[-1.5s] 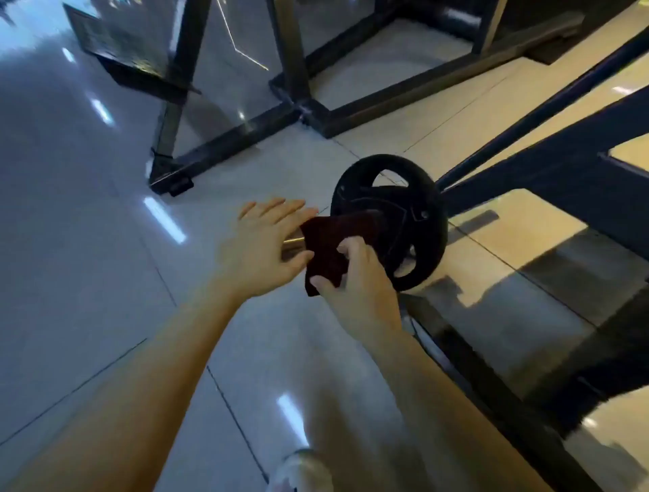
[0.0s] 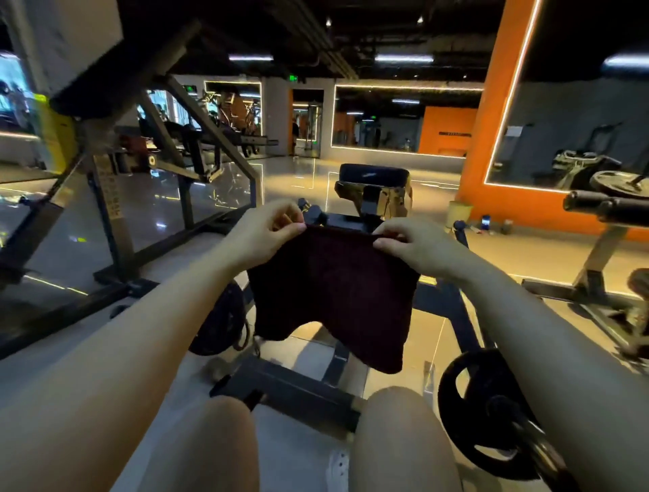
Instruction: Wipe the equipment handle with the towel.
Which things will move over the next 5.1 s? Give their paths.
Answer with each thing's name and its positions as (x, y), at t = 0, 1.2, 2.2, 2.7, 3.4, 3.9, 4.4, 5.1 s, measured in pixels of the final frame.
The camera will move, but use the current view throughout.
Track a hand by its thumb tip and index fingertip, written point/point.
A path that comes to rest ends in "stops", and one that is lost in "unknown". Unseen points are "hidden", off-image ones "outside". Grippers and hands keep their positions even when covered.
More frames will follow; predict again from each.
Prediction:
dark maroon towel: (337, 289) (364, 210) (376, 207) (374, 205) (363, 200) (377, 193) (385, 204) (388, 203)
left hand: (304, 227)/(306, 226) (343, 178)/(345, 177) (350, 178)/(352, 164) (346, 169)/(351, 163) (347, 175)/(351, 164) (348, 176)/(352, 163) (345, 172)/(351, 162) (342, 170)/(346, 157)
right hand: (371, 240)/(365, 240) (398, 177)/(396, 177) (378, 196)/(388, 176) (366, 196)/(366, 177) (356, 192)/(358, 171) (361, 183)/(365, 161) (382, 183)/(390, 162) (383, 184)/(387, 164)

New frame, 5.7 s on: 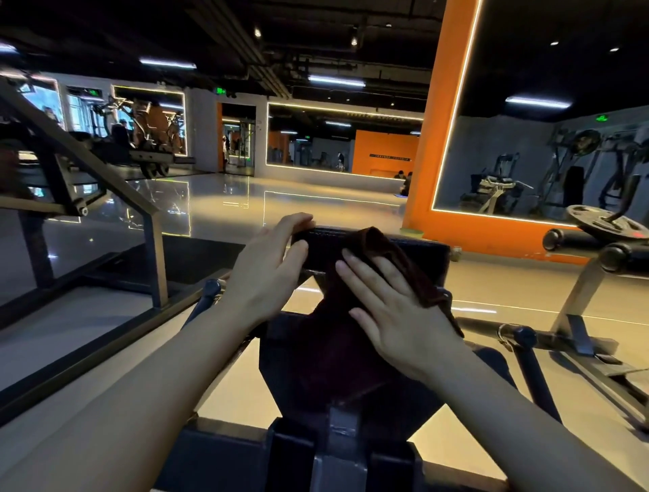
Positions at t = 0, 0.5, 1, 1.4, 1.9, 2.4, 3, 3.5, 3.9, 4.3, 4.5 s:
dark maroon towel: (355, 320) (346, 308) (391, 309) (377, 312) (358, 299) (407, 313) (330, 304) (308, 296) (387, 316) (305, 292) (352, 291)
left hand: (302, 240)/(309, 213) (302, 242)/(312, 214) (304, 248)/(317, 211) (294, 241)/(314, 210) (301, 257)/(308, 206) (250, 277)/(237, 237) (252, 309)/(243, 282) (247, 312)/(242, 291) stops
right hand: (356, 308)/(347, 261) (329, 293)/(317, 245) (351, 290)/(341, 243) (354, 294)/(345, 245) (334, 280)/(324, 232) (373, 290)/(369, 240) (305, 291)/(291, 254) (268, 266)/(288, 257) (363, 287)/(357, 245) (270, 258)/(282, 236) (328, 264)/(327, 220)

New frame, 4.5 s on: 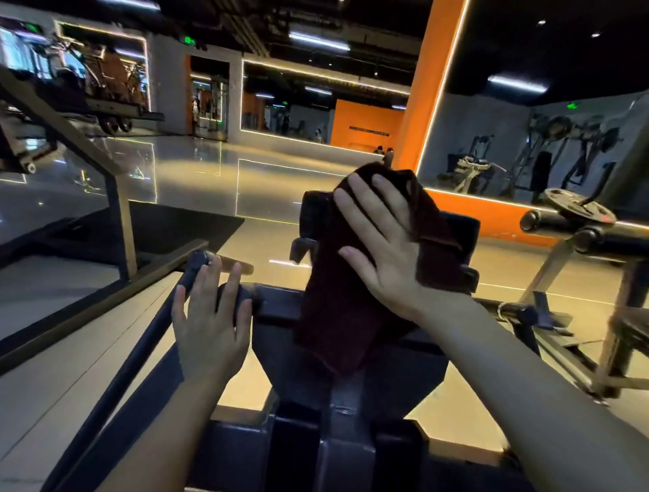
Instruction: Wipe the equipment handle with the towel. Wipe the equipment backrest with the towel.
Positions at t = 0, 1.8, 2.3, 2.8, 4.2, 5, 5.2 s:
dark maroon towel: (370, 269) (422, 285) (433, 320) (446, 363) hidden hidden hidden
left hand: (246, 295)/(234, 265) (252, 310)/(236, 271) (247, 311)/(233, 268) (199, 381)/(183, 319) unknown
right hand: (343, 237)/(343, 187) (382, 252)/(384, 194) unknown

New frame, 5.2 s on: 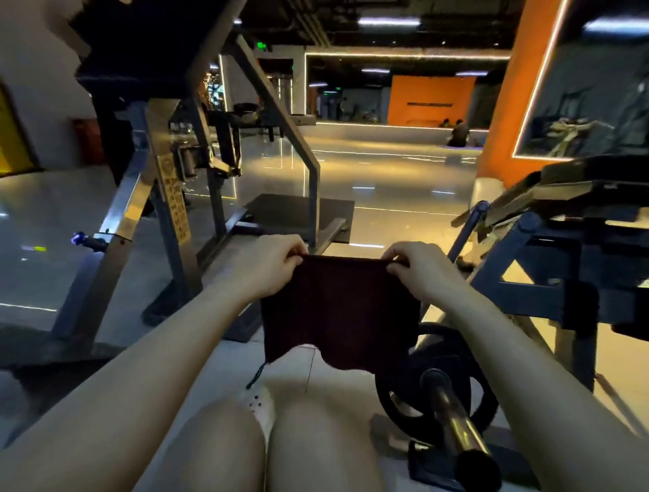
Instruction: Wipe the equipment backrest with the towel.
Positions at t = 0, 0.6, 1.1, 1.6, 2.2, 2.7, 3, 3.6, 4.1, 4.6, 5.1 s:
dark maroon towel: (342, 307) (375, 263) (404, 217) (443, 178) (495, 182) (549, 190) (540, 179) (575, 194) (535, 184) (530, 189) (568, 203)
left hand: (301, 256)/(307, 254) (357, 219)/(359, 218) (394, 184)/(399, 184) (439, 154)/(440, 152) (497, 168)/(503, 166) (530, 161)/(542, 158) (538, 162)/(559, 158) stops
right hand: (389, 260)/(379, 256) (413, 242)/(417, 245) (445, 200)/(449, 202) (479, 158)/(482, 154) (519, 165)/(545, 146) (567, 160)/(587, 159) (558, 157)/(575, 150) (607, 148)/(630, 131) (561, 155)/(575, 145) (550, 165)/(562, 164) (601, 152)/(615, 154)

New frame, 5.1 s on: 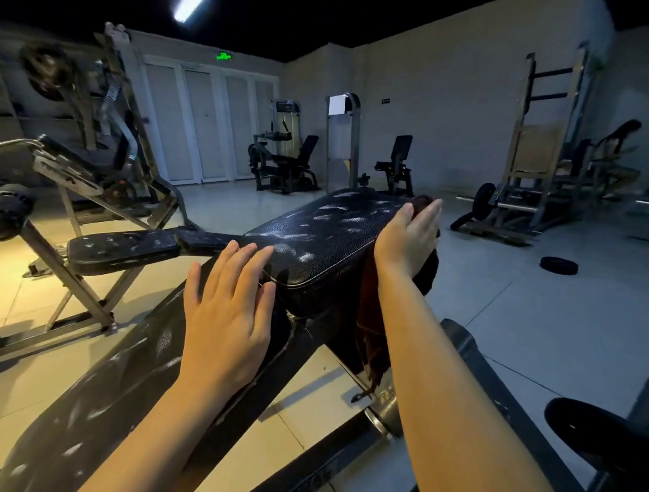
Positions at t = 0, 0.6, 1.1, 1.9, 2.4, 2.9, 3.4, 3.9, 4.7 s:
dark maroon towel: (385, 289) (389, 276) (328, 330) (376, 289) (390, 274) (352, 299) (327, 318) (352, 302) (263, 394)
left hand: (269, 281)/(269, 246) (263, 281)/(265, 245) (268, 277)/(269, 245) (262, 278)/(263, 243) (255, 279)/(259, 243) (249, 275)/(250, 238) (219, 270)/(220, 238) (228, 272)/(235, 241) (9, 468)/(35, 424)
right hand: (413, 206)/(444, 201) (403, 203)/(428, 182) (337, 263)/(381, 244) (370, 220)/(410, 209) (395, 192)/(423, 169) (346, 231)/(384, 209) (313, 256)/(335, 218) (356, 241)/(399, 227) (210, 365)/(260, 328)

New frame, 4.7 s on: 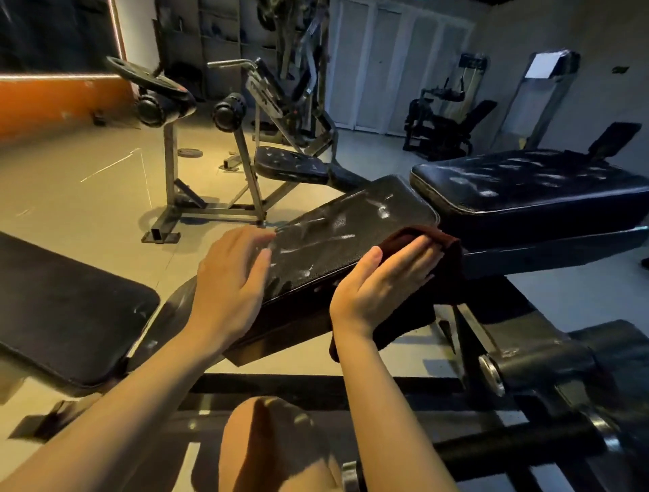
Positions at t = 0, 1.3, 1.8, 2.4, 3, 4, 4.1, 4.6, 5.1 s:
dark maroon towel: (411, 289) (297, 313) (327, 307) (332, 296) (372, 288) (301, 310) (309, 303) (328, 303) (350, 297)
left hand: (267, 245)/(275, 232) (264, 262)/(285, 247) (263, 263)/(285, 249) (267, 264)/(288, 249) (266, 263)/(282, 245) (267, 270)/(288, 261) (268, 271)/(285, 260) (261, 263)/(281, 253) (234, 268)/(253, 247)
right hand: (380, 248)/(427, 239) (314, 272)/(354, 273) (334, 263)/(381, 268) (331, 262)/(382, 264) (393, 233)/(449, 234) (316, 273)/(367, 272) (330, 262)/(379, 259) (355, 253)/(403, 251) (394, 242)/(442, 251)

